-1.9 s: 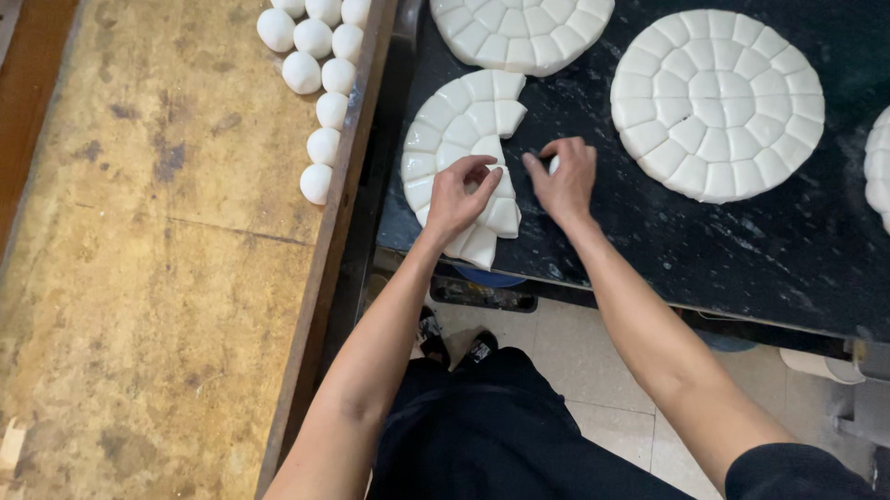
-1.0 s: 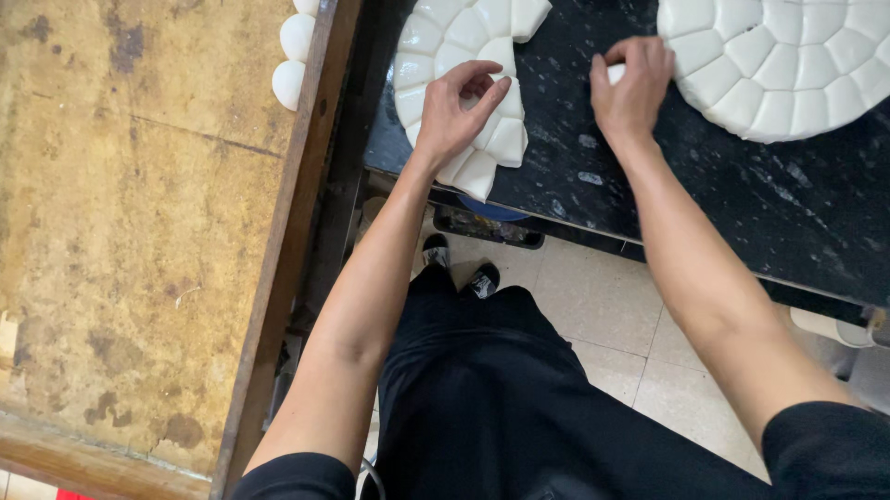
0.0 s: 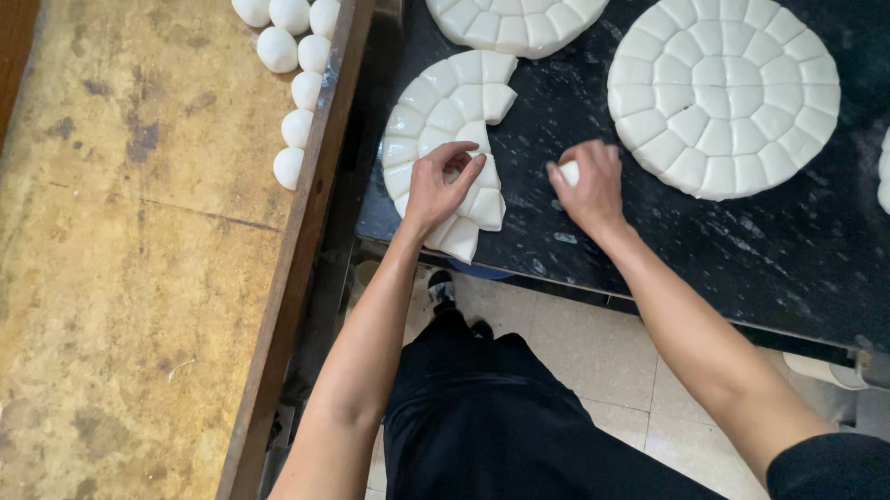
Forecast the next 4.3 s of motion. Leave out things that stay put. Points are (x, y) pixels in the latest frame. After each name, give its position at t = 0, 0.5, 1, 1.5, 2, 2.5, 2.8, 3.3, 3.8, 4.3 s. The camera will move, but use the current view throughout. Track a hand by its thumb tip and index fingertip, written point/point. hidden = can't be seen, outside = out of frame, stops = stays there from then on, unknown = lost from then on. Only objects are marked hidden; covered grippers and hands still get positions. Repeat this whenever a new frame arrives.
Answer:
white dough ball: (570, 172) (577, 154) (571, 165) outside outside outside stops
white dough piece: (498, 101) (498, 101) (498, 101) (498, 101) (498, 101) (498, 101) (498, 101) (530, 116) (581, 130) (585, 156)
left hand: (482, 159)/(474, 147) (468, 141)/(472, 131) (391, 48)/(403, 40) outside outside outside (460, 6)/(472, 5) (489, 88)/(489, 87) (501, 96)/(501, 97) (512, 93)/(511, 87)
right hand: (549, 167)/(564, 161) (555, 145)/(569, 139) (557, 181)/(574, 144) outside outside outside (538, 72)/(543, 69) (518, 112)/(533, 115) (563, 122)/(576, 123) (567, 150)/(579, 144)

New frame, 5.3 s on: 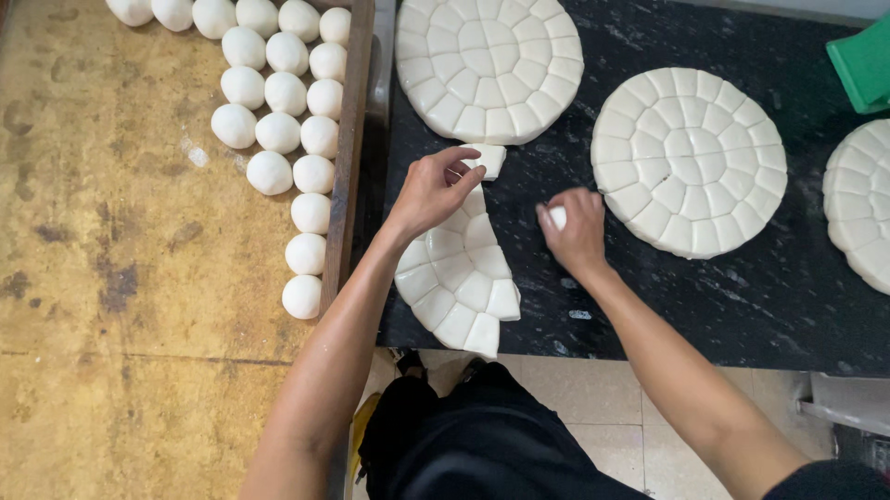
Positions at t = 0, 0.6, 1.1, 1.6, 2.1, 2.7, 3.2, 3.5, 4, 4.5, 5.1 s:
white dough piece: (558, 217) (556, 185) (561, 174) (536, 196) outside outside stops
white dough piece: (491, 160) (491, 160) (491, 160) (491, 160) (491, 160) (491, 160) (491, 160) (487, 153) (568, 199) (525, 247) (541, 240)
left hand: (482, 171)/(476, 153) (482, 171)/(478, 153) (483, 168)/(474, 150) (364, 97)/(370, 83) (139, 40)/(149, 31) (160, 41)/(170, 32) (444, 116)/(456, 110) (465, 163)/(470, 158) (468, 183)/(465, 176) (477, 171)/(474, 156) (482, 167)/(483, 150)
right hand: (537, 209)/(551, 206) (532, 173)/(550, 174) (541, 165)/(553, 167) (522, 211)/(533, 175) (136, 11)/outside outside (506, 146)/(512, 150) (467, 157)/(494, 145) (558, 198)/(567, 181) (515, 242)/(521, 232) (527, 236)/(535, 228)

